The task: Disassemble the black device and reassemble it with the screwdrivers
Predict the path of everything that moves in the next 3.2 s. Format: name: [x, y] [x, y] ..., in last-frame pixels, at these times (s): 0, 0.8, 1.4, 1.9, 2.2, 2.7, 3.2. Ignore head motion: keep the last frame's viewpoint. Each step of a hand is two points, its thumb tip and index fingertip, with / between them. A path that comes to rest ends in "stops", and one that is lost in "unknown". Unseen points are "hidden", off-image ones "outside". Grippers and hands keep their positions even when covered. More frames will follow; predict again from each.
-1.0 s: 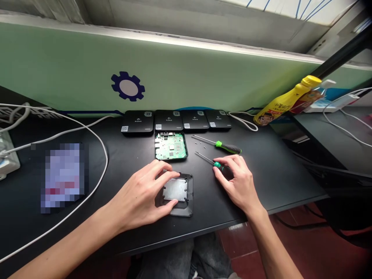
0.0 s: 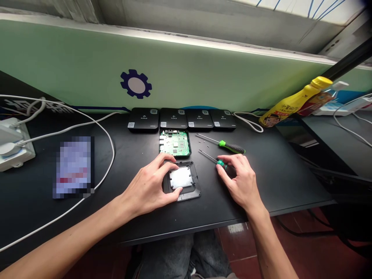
left hand: [177, 187]/[179, 173] [177, 189]/[180, 174] [178, 188]/[180, 173] [177, 185]/[179, 171] [170, 164]/[172, 158] [166, 159]/[170, 158] [166, 160]/[169, 158]

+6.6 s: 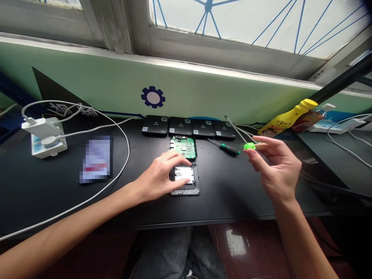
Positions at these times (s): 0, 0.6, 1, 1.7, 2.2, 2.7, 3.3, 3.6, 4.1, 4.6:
large lime-green and black screwdriver: [249, 146] [229, 165] [219, 172] [217, 172] [204, 161] [200, 150] [205, 145] stops
left hand: [189, 180]/[191, 169] [189, 183]/[192, 171] [189, 183]/[192, 174] [190, 183]/[194, 176] [190, 183]/[193, 174] [190, 181]/[192, 173] [189, 178]/[192, 167] stops
right hand: [248, 151]/[254, 140] [235, 167]/[241, 160] [222, 173]/[228, 174] [219, 170]/[227, 173] [196, 153]/[222, 156] [194, 152]/[207, 155] [201, 153]/[197, 151] [208, 149]/[200, 148] [201, 151]/[198, 147] [209, 153]/[194, 145]

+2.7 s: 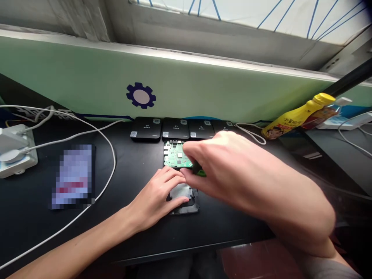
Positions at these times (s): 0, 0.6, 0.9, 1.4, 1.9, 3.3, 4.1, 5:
large lime-green and black screwdriver: [198, 170] [203, 165] [204, 165] [206, 166] [204, 169] [211, 166] [201, 170] [202, 175]
left hand: [188, 198]/[189, 187] [186, 193]/[189, 179] [186, 193]/[188, 180] [186, 194]/[188, 181] [186, 194]/[189, 179] [185, 195]/[190, 180] [186, 195]/[190, 181] [185, 192]/[188, 184]
right hand: [191, 170]/[207, 175] [200, 172]/[194, 169] [209, 167]/[198, 166] [199, 170]/[196, 164] [211, 174]/[190, 162] [215, 175]/[225, 169] [203, 176]/[209, 172] [196, 175]/[223, 185]

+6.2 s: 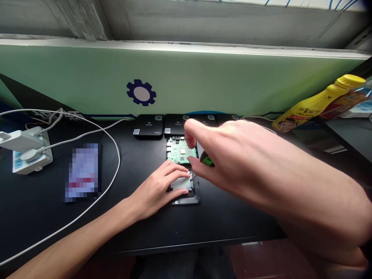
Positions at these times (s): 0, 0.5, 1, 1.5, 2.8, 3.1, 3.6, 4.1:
large lime-green and black screwdriver: [205, 160] [205, 164] [200, 166] [201, 160] [206, 162] [203, 168] stops
right hand: [202, 161]/[193, 152] [192, 172]/[198, 164] [217, 171]/[192, 163] [194, 163]/[182, 154] [187, 166]/[214, 172] [205, 171]/[195, 166] [203, 177]/[203, 175] [205, 171]/[194, 171]

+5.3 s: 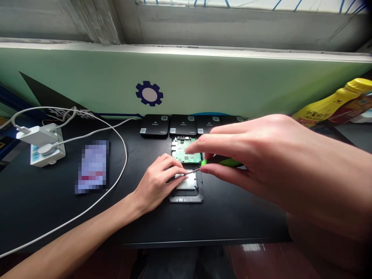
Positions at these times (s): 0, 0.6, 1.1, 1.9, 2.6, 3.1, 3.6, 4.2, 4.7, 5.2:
large lime-green and black screwdriver: hidden [187, 151] [179, 155] [178, 156] [178, 154] [175, 154] [175, 151] [174, 155] [182, 151] [174, 158]
left hand: [186, 177]/[188, 175] [167, 149]/[169, 157] [170, 158]/[168, 165] [174, 169]/[172, 172] [175, 169]/[174, 172] [175, 169]/[170, 176] unknown

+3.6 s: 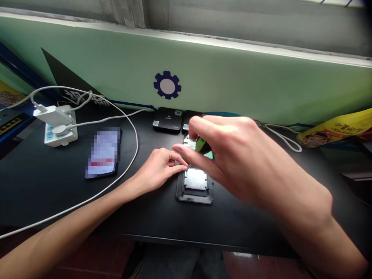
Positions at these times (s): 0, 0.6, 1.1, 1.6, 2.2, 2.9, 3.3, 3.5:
large lime-green and black screwdriver: [200, 148] [199, 152] [206, 149] [197, 156] [202, 151] [201, 159] [198, 159] [200, 155]
right hand: [183, 150]/[199, 152] [191, 157]/[188, 155] [189, 148]/[215, 157] [190, 163]/[182, 152] [192, 150]/[185, 135] [202, 161]/[211, 169] [202, 164]/[194, 165] [206, 165]/[205, 167]

